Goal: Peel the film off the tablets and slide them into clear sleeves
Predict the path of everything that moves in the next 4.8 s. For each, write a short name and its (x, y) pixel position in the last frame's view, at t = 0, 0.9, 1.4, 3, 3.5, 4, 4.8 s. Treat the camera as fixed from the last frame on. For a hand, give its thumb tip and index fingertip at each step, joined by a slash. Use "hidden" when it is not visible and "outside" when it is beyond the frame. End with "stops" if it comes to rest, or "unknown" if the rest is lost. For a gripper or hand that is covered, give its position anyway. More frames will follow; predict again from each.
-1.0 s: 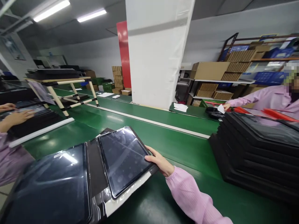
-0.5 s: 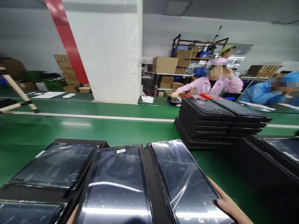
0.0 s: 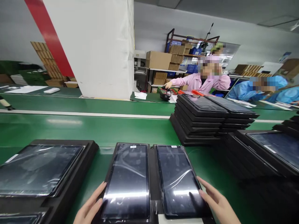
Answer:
black tablet with film: (128, 179) (128, 179) (127, 188) stops
black tablet with film: (180, 179) (174, 181) stops
left hand: (103, 199)/(104, 181) outside/(109, 191) outside unknown
right hand: (200, 187)/(195, 177) (149, 145)/(155, 147) (152, 149)/(153, 148) (149, 153)/(144, 152) (146, 151)/(141, 152) (144, 153)/(142, 155) (148, 154)/(151, 160)

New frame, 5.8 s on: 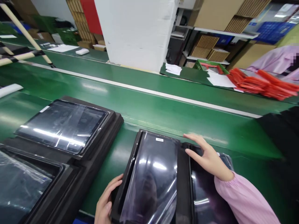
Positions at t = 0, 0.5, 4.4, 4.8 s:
left hand: (108, 199)/(120, 183) (165, 218)/(173, 208) outside outside/(188, 197)
right hand: (186, 149)/(183, 136) (225, 159)/(219, 155) (228, 160)/(226, 149) outside/(238, 222)

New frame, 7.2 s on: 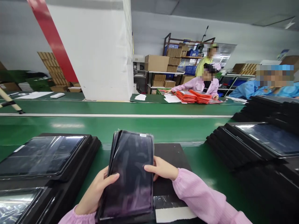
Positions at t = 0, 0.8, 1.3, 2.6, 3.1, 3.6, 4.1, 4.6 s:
black tablet with film: (125, 175) (153, 147) (154, 151) (155, 156) (155, 149) stops
black tablet with film: (130, 174) (149, 145) (149, 151) (149, 155) (150, 149) stops
left hand: (121, 170)/(123, 165) (138, 130)/(145, 134) unknown
right hand: (142, 167)/(143, 163) (153, 135)/(154, 125) (145, 136)/(151, 122) (155, 129)/(154, 118) stops

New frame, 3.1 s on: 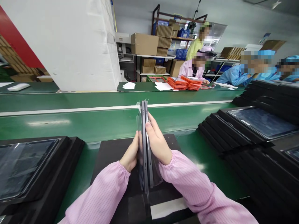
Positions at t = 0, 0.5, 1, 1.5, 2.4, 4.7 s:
black tablet with film: (148, 147) (149, 149) (150, 147) (150, 147) (150, 147) (152, 163)
black tablet with film: (143, 147) (143, 150) (143, 147) (143, 147) (143, 147) (144, 163)
right hand: (147, 121)/(146, 110) (148, 126)/(147, 112) (148, 123)/(147, 111) (148, 122)/(146, 111) (149, 124)/(147, 112) (154, 137)/(150, 122)

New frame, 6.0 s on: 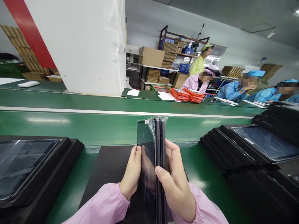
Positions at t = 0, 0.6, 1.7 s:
black tablet with film: (162, 171) (158, 169) (157, 177)
left hand: (141, 144)/(145, 145) (145, 141)/(152, 144) (147, 149)/(151, 153)
right hand: (156, 162)/(160, 138) (159, 154)/(159, 135) (165, 166)/(165, 152)

